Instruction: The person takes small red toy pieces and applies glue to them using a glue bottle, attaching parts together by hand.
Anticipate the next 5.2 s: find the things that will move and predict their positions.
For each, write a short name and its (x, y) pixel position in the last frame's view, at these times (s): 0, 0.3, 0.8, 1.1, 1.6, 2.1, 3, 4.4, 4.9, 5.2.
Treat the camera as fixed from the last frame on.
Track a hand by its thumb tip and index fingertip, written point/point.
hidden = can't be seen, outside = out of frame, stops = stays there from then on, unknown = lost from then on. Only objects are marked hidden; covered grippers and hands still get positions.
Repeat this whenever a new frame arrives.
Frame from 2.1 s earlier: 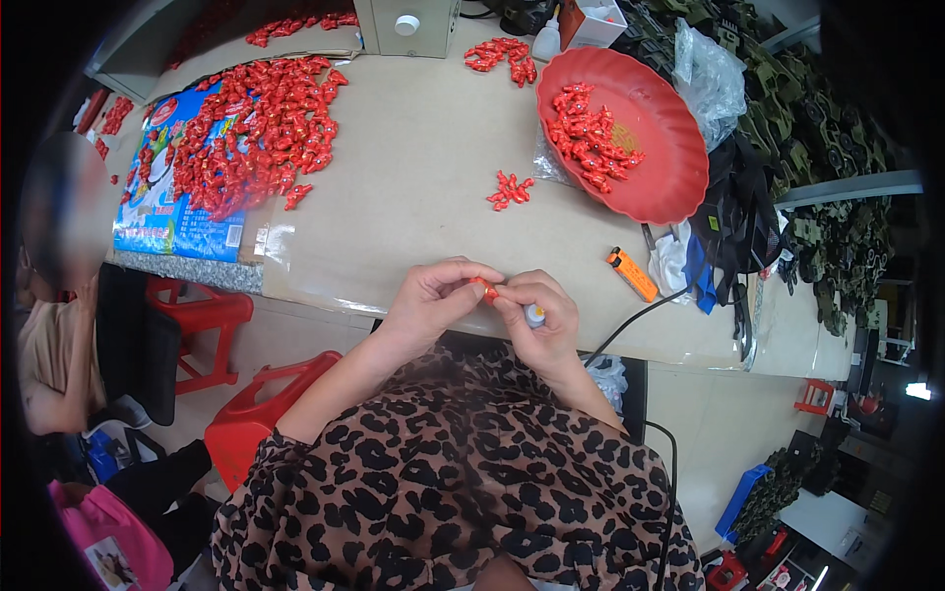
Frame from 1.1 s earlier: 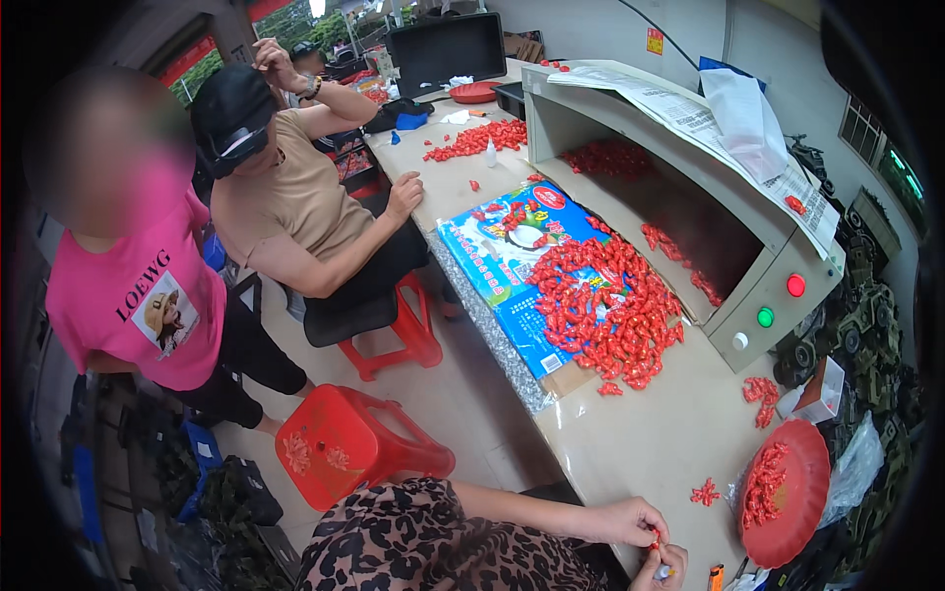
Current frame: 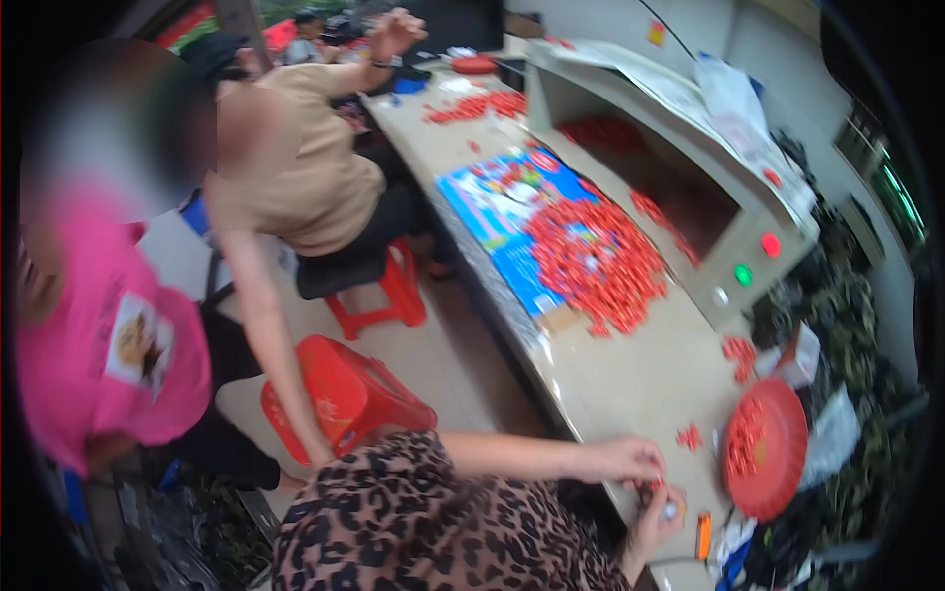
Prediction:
red toy body piece: (657, 485) (663, 484) (672, 487) (668, 493) (664, 472) (660, 470) (653, 466) (644, 457) (651, 473) (651, 474)
white glue bottle with yellow nozzle: (670, 511) (676, 512) (683, 514) (679, 520) (671, 505) (670, 503) (670, 499) (659, 493) (664, 508) (660, 511)
left hand: (661, 475)/(664, 476) (663, 477)/(670, 478) (684, 323)/(694, 286) (697, 290)/(695, 259) (709, 383)/(719, 387) (724, 536)/(728, 542) (661, 449)/(666, 457) (644, 440)/(646, 446) (650, 459)/(657, 464) (648, 469)/(661, 469)
right hand: (661, 492)/(661, 493) (670, 492)/(667, 495) (683, 501)/(680, 504) (678, 506)/(677, 510) (668, 483)/(663, 481) (682, 490)/(678, 493) (659, 480)/(659, 479) (651, 474)/(651, 464) (652, 488)/(655, 482) (649, 490)/(654, 485)

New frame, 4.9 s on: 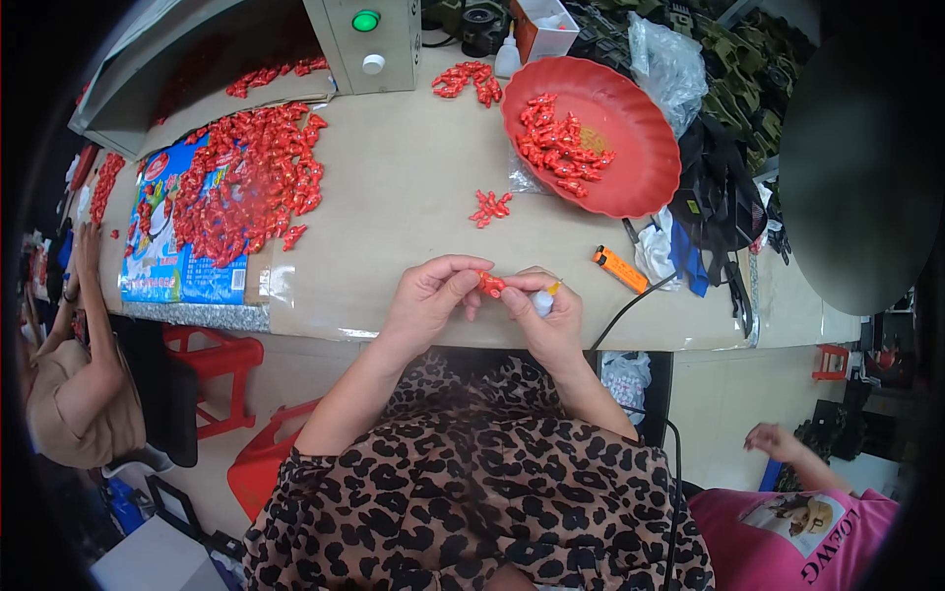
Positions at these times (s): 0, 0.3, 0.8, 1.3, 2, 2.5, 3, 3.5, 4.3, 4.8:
white glue bottle with yellow nozzle: (543, 300) (544, 304) (543, 306) (538, 313) (536, 318) (535, 319) (538, 310) (536, 307) (535, 300) (549, 306)
left hand: (472, 275)/(487, 267) (480, 286)/(496, 269) (487, 293)/(499, 271) (483, 299)/(499, 280) (483, 298)/(499, 283) (482, 305)/(497, 287) (487, 291)/(501, 277) (487, 290)/(501, 277) (494, 282)/(504, 269) (513, 295)/(516, 286)

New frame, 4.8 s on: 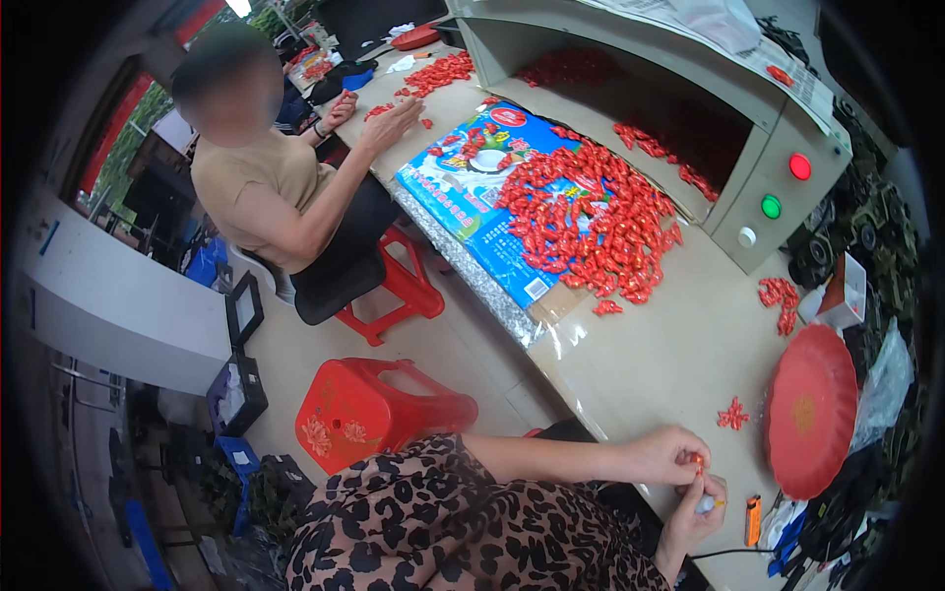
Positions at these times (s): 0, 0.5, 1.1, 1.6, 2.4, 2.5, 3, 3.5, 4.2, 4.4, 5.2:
red toy body piece: (697, 462) (703, 463) (704, 465) (698, 462) (678, 432) (691, 445) (694, 452) (696, 455) (697, 458) (699, 456) (692, 462)
white glue bottle with yellow nozzle: (706, 504) (711, 505) (710, 505) (704, 504) (683, 470) (692, 486) (698, 493) (704, 494) (718, 493) (723, 487) (722, 481)
left hand: (697, 478)/(702, 474) (702, 480)/(705, 472) (703, 483)/(708, 474) (695, 477)/(703, 469) (672, 429)/(679, 426) (682, 447)/(691, 444) (689, 455)/(702, 457) (692, 461)/(707, 457) (694, 466)/(707, 459) (697, 462)/(709, 457) (686, 468)/(700, 463)
right hand: (700, 482)/(699, 481) (706, 481)/(704, 482) (704, 483)/(705, 483) (698, 478)/(699, 476) (682, 458)/(682, 453) (691, 469)/(693, 461) (692, 469)/(696, 467) (692, 471)/(698, 469) (704, 475)/(705, 472) stops

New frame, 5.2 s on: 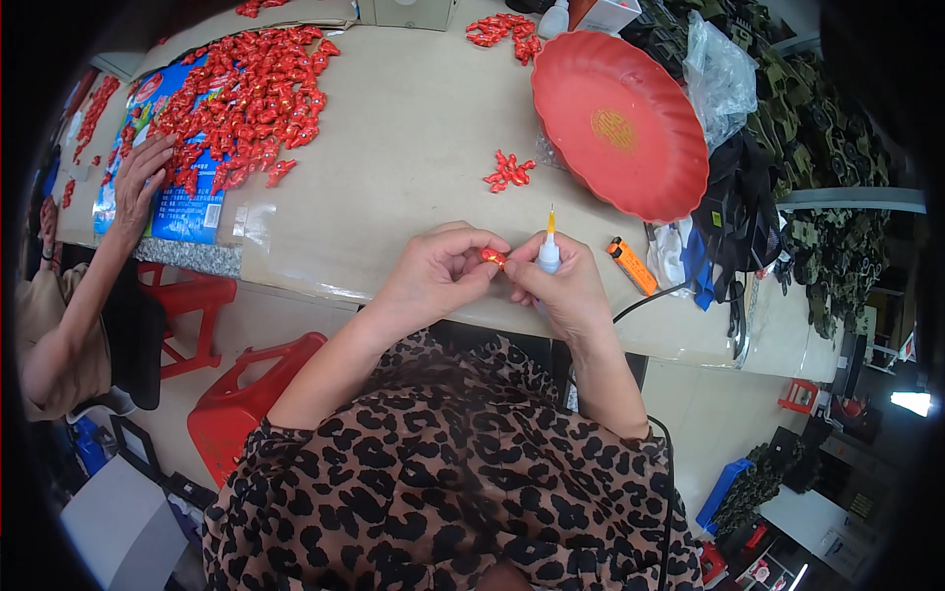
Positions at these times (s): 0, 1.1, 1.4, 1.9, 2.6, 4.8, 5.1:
red toy body piece: (493, 257) (493, 254) (493, 257) (500, 260) (456, 215) (524, 222) (516, 239)
white glue bottle with yellow nozzle: (549, 256) (551, 251) (550, 250) (555, 253) (514, 220) (575, 245) (571, 262)
left hand: (492, 268)/(505, 253) (494, 265)/(507, 250) (496, 268)/(508, 253) (493, 275)/(510, 253) (446, 227)/(450, 200) (401, 155)/(407, 130) (500, 242)/(515, 207)
right hand: (512, 264)/(517, 262) (514, 261)/(517, 261) (515, 263)/(515, 264) (516, 267)/(522, 267) (477, 236)/(477, 246) (549, 242)/(546, 237) (544, 255)/(540, 255)

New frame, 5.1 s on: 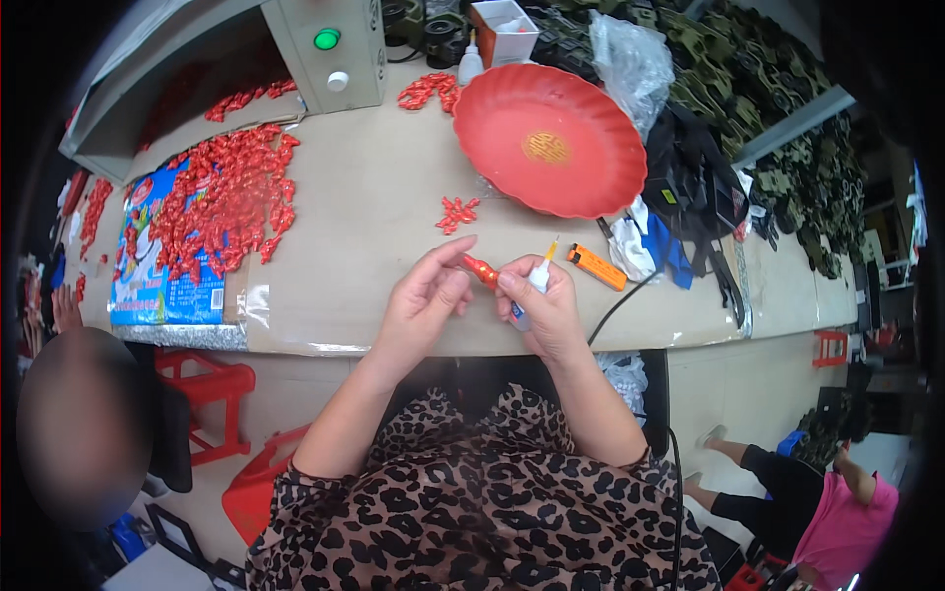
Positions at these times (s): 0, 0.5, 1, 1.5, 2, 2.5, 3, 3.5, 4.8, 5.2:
red toy body piece: (481, 270) (483, 276) (482, 275) (479, 274) (478, 275) (479, 278) (457, 264) (464, 262) (491, 321) (465, 323)
white glue bottle with yellow nozzle: (537, 279) (536, 276) (536, 283) (531, 283) (532, 283) (536, 284) (552, 261) (550, 299) (523, 312) (500, 324)
left hand: (466, 276)/(475, 243) (479, 285)/(490, 258) (481, 285)/(492, 262) (480, 287)/(491, 267) (482, 286)/(494, 273) (481, 284)/(495, 271) (462, 268)/(465, 254) (463, 269)/(463, 249) (499, 300)/(513, 299) (494, 328)/(508, 306)
right hand: (510, 279)/(508, 280) (502, 282)/(504, 281) (500, 288)/(501, 283) (493, 286)/(495, 282) (494, 289)/(495, 282) (497, 287)/(497, 283) (517, 258)/(528, 263) (550, 293)/(542, 265) (511, 329)/(531, 291) (480, 363)/(514, 303)

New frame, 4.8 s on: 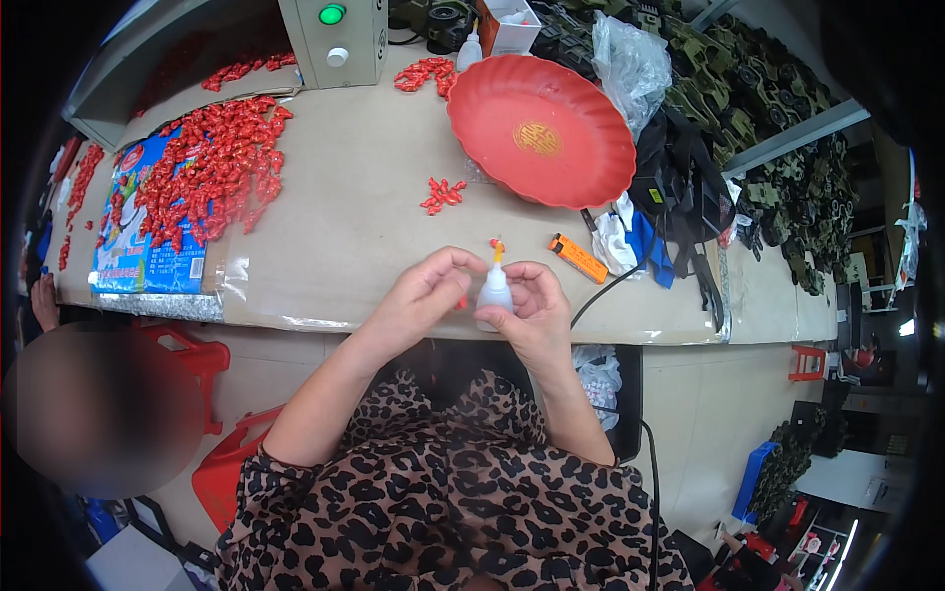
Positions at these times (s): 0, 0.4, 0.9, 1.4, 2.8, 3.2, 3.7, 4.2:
red toy body piece: (462, 303) (437, 303) (391, 322) (295, 384) (313, 390) stops
white glue bottle with yellow nozzle: (495, 295) (471, 306) (427, 326) (316, 379) (327, 390) stops
orange lighter: (579, 257) (579, 257) (579, 257) (517, 254) (318, 342) stops
left hand: (471, 282)/(486, 282) (465, 309)/(480, 289) (427, 329)/(440, 312) (316, 384)/(321, 373) (326, 394)/(332, 386) stops
right hand: (482, 312)/(504, 275) (449, 343)/(487, 286) (490, 310)/(513, 268) (517, 275)/(514, 256) (304, 343)/(320, 326) stops

